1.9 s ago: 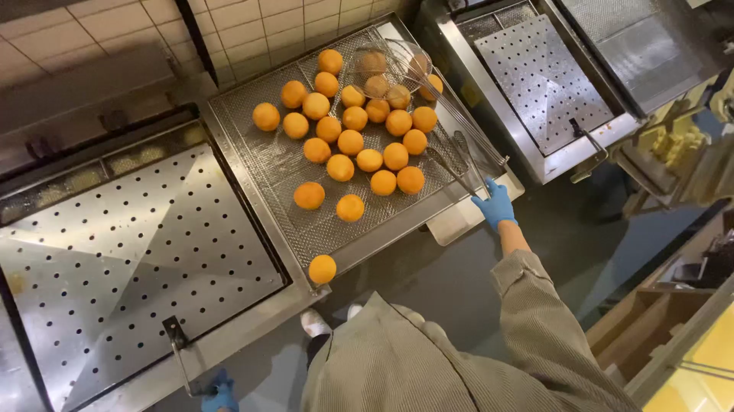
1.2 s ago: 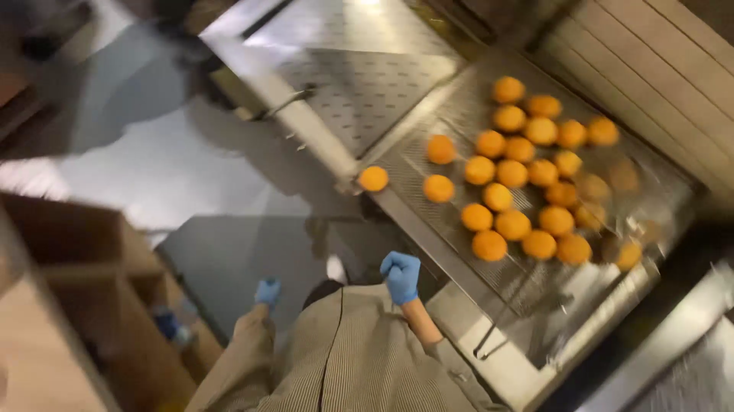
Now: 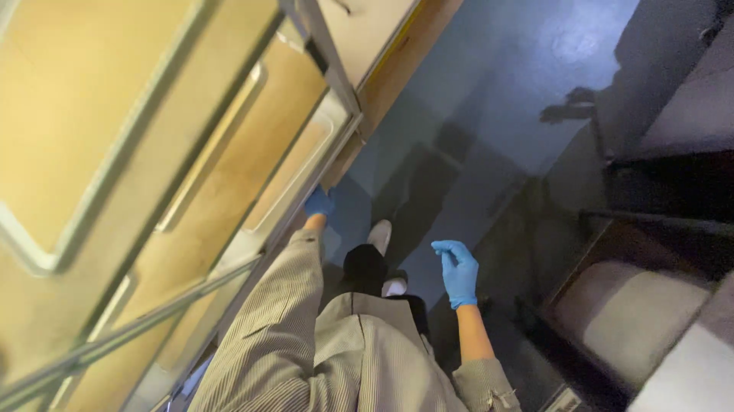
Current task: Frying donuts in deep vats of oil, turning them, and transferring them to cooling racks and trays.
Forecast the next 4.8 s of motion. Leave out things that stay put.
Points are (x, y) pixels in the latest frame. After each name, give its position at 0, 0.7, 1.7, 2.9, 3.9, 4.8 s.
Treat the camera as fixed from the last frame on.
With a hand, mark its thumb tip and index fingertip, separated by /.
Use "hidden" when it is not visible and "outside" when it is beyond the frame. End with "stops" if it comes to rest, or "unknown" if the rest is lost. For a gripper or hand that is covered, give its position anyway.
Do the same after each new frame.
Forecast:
sheet of white parchment paper: hidden (368, 152) outside outside outside (473, 365)
large rectangular tray: (700, 372) (700, 372) (700, 372) (700, 372) outside (473, 365)
left hand: (335, 183)/(314, 172) (408, 156)/(403, 152) outside outside (412, 381)/(392, 375) (445, 253)/(429, 241)
right hand: (444, 251)/(435, 244) (480, 187)/(474, 176) outside outside outside outside

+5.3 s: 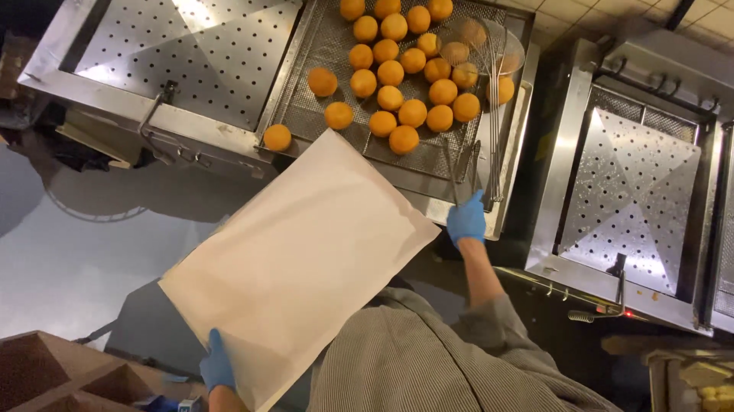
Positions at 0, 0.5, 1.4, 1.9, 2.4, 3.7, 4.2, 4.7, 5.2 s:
sheet of white parchment paper: (298, 263) (299, 263) (300, 264) (299, 264) (296, 261) (297, 257) (294, 248) stops
large rectangular tray: (298, 263) (298, 263) (297, 263) (297, 263) (294, 260) (291, 257) (289, 248) stops
metal tongs: (463, 177) (416, 167) (367, 145) (389, 147) (393, 189) (275, 133) (277, 128) (319, 110) (293, 110)
round golden donut: (404, 140) (396, 136) (322, 150) (314, 146) (313, 143) (303, 134) stops
round golden donut: (338, 114) (338, 114) (337, 123) (346, 164) (343, 165) hidden (345, 136) (336, 137) (329, 143)
round golden donut: (383, 124) (383, 124) (383, 124) (383, 124) (359, 174) hidden (364, 149) (356, 154) (353, 158)
round golden donut: (276, 137) (276, 137) (276, 137) (276, 137) (276, 137) (276, 137) (276, 137) (276, 137) (277, 101)
left hand: (214, 330)/(214, 342) (213, 332)/(216, 349) (214, 337)/(223, 353) (216, 337)/(225, 355) (213, 336)/(224, 354) (223, 324)/(229, 337) stops
right hand: (453, 211)/(485, 193) (425, 198)/(440, 172) (389, 176)/(400, 145) (405, 163)/(417, 134) (427, 211)/(424, 181) (305, 146)/(302, 126) (303, 137)/(301, 120) (345, 135)/(350, 107) (319, 126)/(319, 113)

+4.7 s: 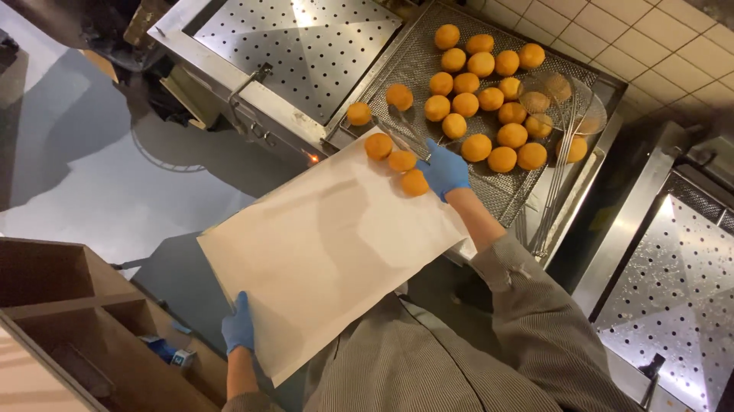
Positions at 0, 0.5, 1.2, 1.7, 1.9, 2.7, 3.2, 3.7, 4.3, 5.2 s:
metal tongs: (405, 135) (376, 127) (538, 215) (510, 206) (395, 187) (441, 128) (453, 178) (466, 148) (464, 213) (473, 253)
round golden donut: (359, 113) (366, 112) (440, 211) (441, 211) (447, 203) (436, 206) (439, 206) (441, 205) stops
round golden donut: (501, 159) (501, 159) (501, 159) (497, 170) (371, 161) (357, 162) stops
round golden donut: (437, 108) (437, 108) (437, 108) (437, 108) (437, 108) (428, 109) (383, 180) stops
round golden donut: (454, 126) (454, 126) (454, 126) (454, 126) (454, 126) (454, 126) (454, 126) (454, 128) (392, 213) (394, 209)
round golden donut: (512, 135) (512, 135) (512, 135) (512, 135) (512, 135) (512, 135) (512, 135) (512, 135) (512, 135) (433, 229)
left hand: (243, 293)/(241, 313) (244, 297)/(244, 314) (243, 297)/(245, 317) (246, 297)/(244, 311) (249, 291)/(248, 307) (245, 297)/(241, 319) (245, 297)/(247, 318) (245, 296)/(246, 313) (244, 299)/(246, 315) (251, 304)/(254, 322)
right hand: (417, 164)/(429, 139) (392, 147)/(396, 134) (517, 244)/(544, 225) (508, 234)/(528, 216) (407, 212)/(417, 188) (447, 153)/(460, 142) (463, 201)/(478, 173) (475, 169)/(486, 156) (502, 237)/(499, 225) (499, 287)/(498, 251)

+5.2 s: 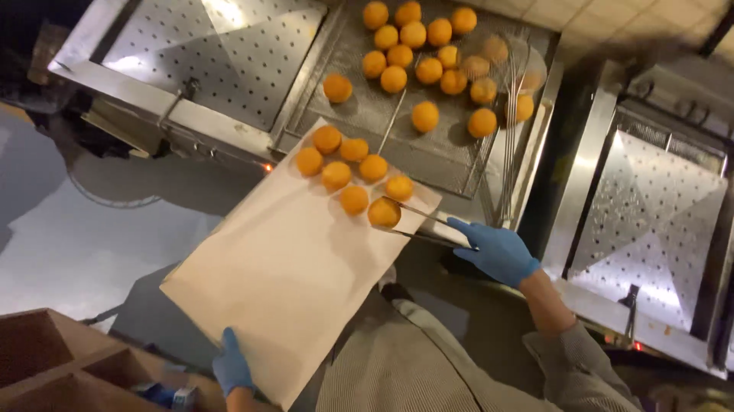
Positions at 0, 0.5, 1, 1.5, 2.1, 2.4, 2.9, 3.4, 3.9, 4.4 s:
metal tongs: (427, 227) (494, 166) (477, 148) (310, 192) (397, 95) (353, 174) (384, 73) (371, 158) (410, 72) (384, 99)
round golden donut: (327, 138) (324, 140) (319, 135) (321, 132) (321, 142) (316, 139) (319, 140) (314, 134) stops
round golden donut: (354, 149) (351, 150) (347, 144) (348, 141) (347, 151) (342, 151) (345, 150) (343, 143) stops
round golden donut: (373, 167) (370, 169) (367, 162) (368, 158) (367, 169) (362, 168) (365, 168) (362, 161) stops
round golden donut: (398, 188) (395, 189) (393, 182) (394, 176) (393, 188) (386, 187) (391, 187) (388, 181) (389, 183) (386, 177)
round golden donut: (336, 175) (333, 176) (330, 171) (330, 167) (329, 176) (328, 176) (326, 175) (322, 170) stops
round golden donut: (353, 199) (347, 199) (346, 194) (347, 185) (344, 201) (341, 200) (343, 199) (341, 193) (340, 196) (340, 190)
round golden donut: (384, 213) (374, 207) (372, 200) (379, 189) (371, 207) (367, 206) (370, 205) (367, 199) (367, 202) (367, 196)
round golden donut: (482, 122) (482, 122) (465, 119) (273, 185) (283, 190) (279, 187) (281, 186) (277, 181) stops
round golden donut: (393, 79) (393, 79) (393, 79) (393, 79) (381, 77) (310, 159) (312, 199) (308, 194) stops
round golden donut: (374, 64) (374, 64) (374, 64) (374, 64) (374, 64) (374, 64) (362, 61) (326, 155) (342, 226) (339, 222)
round golden donut: (399, 56) (399, 56) (399, 56) (399, 56) (399, 56) (399, 56) (399, 56) (399, 56) (399, 56) (353, 83)
right hand: (457, 253)/(450, 219) (487, 198)/(511, 181) (479, 174)/(496, 158) (331, 212)/(330, 184) (404, 117)/(415, 99) (382, 192)/(375, 163) (390, 94)/(403, 76) (407, 172)/(395, 144) (418, 102)/(432, 77) (406, 119)/(406, 93)

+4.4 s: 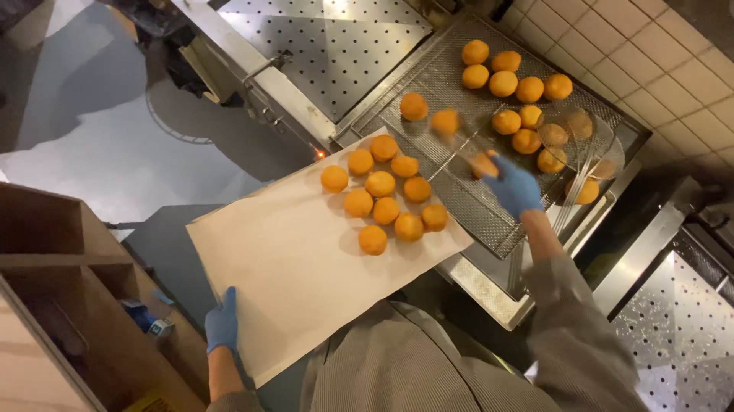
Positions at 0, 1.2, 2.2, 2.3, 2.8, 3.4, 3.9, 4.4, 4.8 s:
sheet of white parchment paper: (325, 250) (322, 250) (312, 251) (314, 253) (334, 237) (321, 252) (330, 242) (328, 243) (314, 251)
large rectangular tray: (325, 250) (322, 250) (312, 251) (314, 253) (334, 237) (321, 252) (330, 242) (328, 243) (314, 251)
metal tongs: (468, 149) (454, 186) (532, 166) (530, 165) (386, 230) (515, 102) (477, 163) (423, 269) (524, 147)
round golden donut: (404, 166) (400, 166) (401, 164) (403, 166) (415, 155) (403, 163) (408, 161) (412, 157) (402, 159)
round golden donut: (416, 189) (416, 188) (413, 187) (413, 188) (427, 178) (414, 186) (421, 183) (425, 180) (415, 182)
round golden donut: (434, 216) (434, 215) (431, 215) (431, 215) (445, 205) (432, 213) (438, 211) (443, 206) (434, 210)
round golden donut: (380, 184) (378, 182) (377, 183) (376, 184) (390, 172) (377, 181) (384, 178) (388, 173) (378, 178)
round golden donut: (385, 211) (385, 209) (381, 209) (382, 209) (397, 198) (383, 207) (390, 205) (395, 201) (384, 205)
round golden donut: (408, 227) (408, 225) (404, 225) (404, 226) (419, 212) (406, 223) (413, 221) (418, 216) (408, 220)
round golden donut: (334, 179) (335, 178) (332, 177) (333, 179) (347, 168) (335, 176) (340, 174) (344, 169) (333, 174)
round golden donut: (358, 203) (358, 201) (353, 201) (355, 202) (369, 191) (355, 200) (363, 197) (368, 192) (357, 198)
round golden donut: (372, 239) (371, 239) (365, 238) (365, 240) (382, 226) (368, 239) (375, 234) (382, 229) (371, 236)
round golden donut: (445, 122) (305, 189) (301, 186) (301, 188) (315, 176) (302, 186) (309, 183) (313, 178) (301, 184)
round golden donut: (506, 121) (418, 157) (319, 206) (319, 208) (336, 193) (322, 205) (329, 202) (334, 197) (322, 204)
round golden donut: (525, 141) (525, 141) (518, 139) (516, 137) (345, 215) (332, 234) (340, 231) (347, 227) (335, 234)
round golden donut: (502, 84) (502, 84) (502, 84) (502, 84) (502, 84) (508, 81) (441, 139) (377, 263) (396, 260)
left hand: (231, 290)/(229, 310) (232, 290)/(234, 309) (230, 289)/(230, 307) (231, 287)/(226, 303) (244, 276)/(239, 297) (232, 287)/(232, 303) (239, 282)/(237, 300) (242, 280)/(241, 303) (232, 290)/(230, 310)
right hand: (482, 176)/(491, 152) (477, 216)/(480, 186) (525, 191)/(555, 170) (525, 190)/(552, 170) (420, 249)/(416, 219) (515, 123)/(537, 105) (506, 190)/(506, 161) (461, 291)/(443, 257) (529, 179)/(539, 157)

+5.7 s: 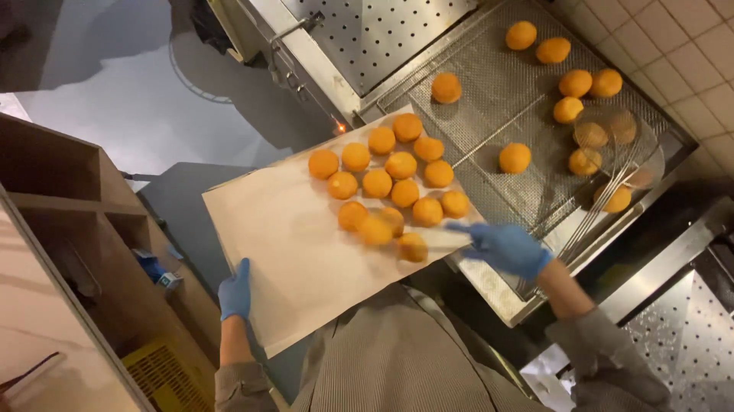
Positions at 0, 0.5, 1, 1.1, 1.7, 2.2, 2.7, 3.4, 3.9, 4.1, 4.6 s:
sheet of white parchment paper: (338, 227) (335, 233) (345, 229) (351, 226) (331, 233) (317, 240) (339, 217) (325, 229) (342, 218) (319, 216) (323, 223)
large rectangular tray: (338, 227) (335, 233) (345, 229) (351, 226) (331, 233) (317, 240) (339, 217) (325, 229) (342, 218) (319, 216) (323, 223)
metal tongs: (422, 237) (543, 71) (512, 52) (466, 82) (543, 74) (538, 69) (356, 210) (574, 96) (375, 232) (390, 207) (604, 93)
round golden donut: (406, 127) (406, 127) (408, 125) (412, 127) (403, 126) (389, 130) (408, 117) (397, 121) (405, 119) (396, 111) (397, 116)
round golden donut: (428, 148) (426, 149) (430, 146) (433, 148) (425, 147) (410, 150) (430, 138) (417, 142) (425, 139) (417, 131) (418, 137)
round golden donut: (438, 173) (437, 174) (440, 172) (444, 173) (434, 172) (420, 176) (440, 163) (429, 168) (437, 164) (428, 157) (429, 162)
round golden donut: (454, 204) (453, 204) (458, 202) (460, 203) (451, 202) (436, 206) (456, 193) (444, 197) (454, 193) (445, 185) (444, 191)
round golden donut: (382, 140) (381, 142) (383, 138) (387, 139) (378, 140) (363, 143) (383, 130) (372, 135) (380, 132) (371, 124) (372, 128)
round golden donut: (400, 165) (399, 167) (402, 164) (406, 165) (397, 164) (382, 169) (403, 155) (390, 160) (400, 157) (391, 149) (390, 154)
round golden donut: (404, 192) (403, 195) (406, 193) (410, 193) (401, 192) (386, 198) (406, 183) (394, 189) (403, 184) (395, 176) (394, 183)
round golden donut: (427, 212) (425, 212) (430, 211) (433, 211) (424, 210) (408, 216) (430, 199) (416, 206) (427, 201) (417, 194) (415, 201)
round golden donut: (356, 157) (354, 158) (356, 156) (360, 157) (352, 157) (336, 162) (358, 147) (345, 152) (355, 148) (345, 142) (344, 146)
round golden donut: (376, 183) (375, 185) (379, 183) (383, 184) (373, 183) (357, 188) (379, 173) (366, 179) (377, 175) (367, 167) (365, 174)
round golden donut: (391, 221) (386, 224) (392, 223) (396, 222) (385, 222) (370, 228) (390, 213) (378, 219) (390, 211) (381, 205) (377, 212)
round golden donut: (323, 164) (322, 165) (325, 164) (329, 165) (319, 163) (304, 169) (325, 154) (312, 159) (323, 155) (312, 149) (312, 153)
round golden donut: (342, 184) (341, 187) (343, 185) (348, 186) (339, 185) (322, 192) (345, 175) (331, 182) (341, 176) (332, 171) (330, 176)
round golden donut: (352, 216) (350, 218) (355, 217) (359, 217) (349, 217) (333, 224) (355, 207) (341, 213) (353, 207) (344, 202) (340, 207)
round golden donut: (413, 247) (411, 249) (415, 247) (420, 247) (409, 247) (394, 252) (398, 248) (403, 242) (411, 234) (406, 230) (402, 237)
round golden donut: (374, 230) (368, 251) (366, 253) (371, 253) (362, 252) (344, 260) (368, 242) (355, 249) (365, 243) (357, 237) (353, 243)
round golden donut: (521, 35) (521, 35) (497, 17) (435, 52) (293, 182) (275, 189) (298, 172) (286, 177) (296, 174) (285, 168) (285, 171)
round golden donut: (553, 50) (553, 50) (553, 50) (553, 50) (553, 50) (532, 42) (309, 202) (303, 206) (315, 200) (304, 196) (302, 199)
round golden donut: (576, 82) (576, 82) (576, 82) (576, 82) (576, 82) (576, 82) (576, 82) (573, 69) (330, 229) (319, 237) (316, 239)
left hand: (246, 261)/(245, 276) (244, 263)/(241, 280) (249, 263)/(247, 280) (254, 263)/(252, 282) (243, 262)/(240, 282) (229, 268)/(226, 286) (249, 253)/(248, 276) (238, 258)/(238, 276) (247, 254)/(243, 271) (239, 256)/(236, 270) (237, 250)/(237, 267)
right hand: (463, 257)/(453, 225) (538, 109)/(561, 89) (516, 81)/(538, 59) (480, 118)/(489, 92) (524, 104)/(549, 88) (542, 100)/(560, 88) (390, 236)/(386, 204) (569, 115)/(587, 115) (414, 247)/(400, 216) (433, 224)/(431, 206) (598, 109)/(620, 113)

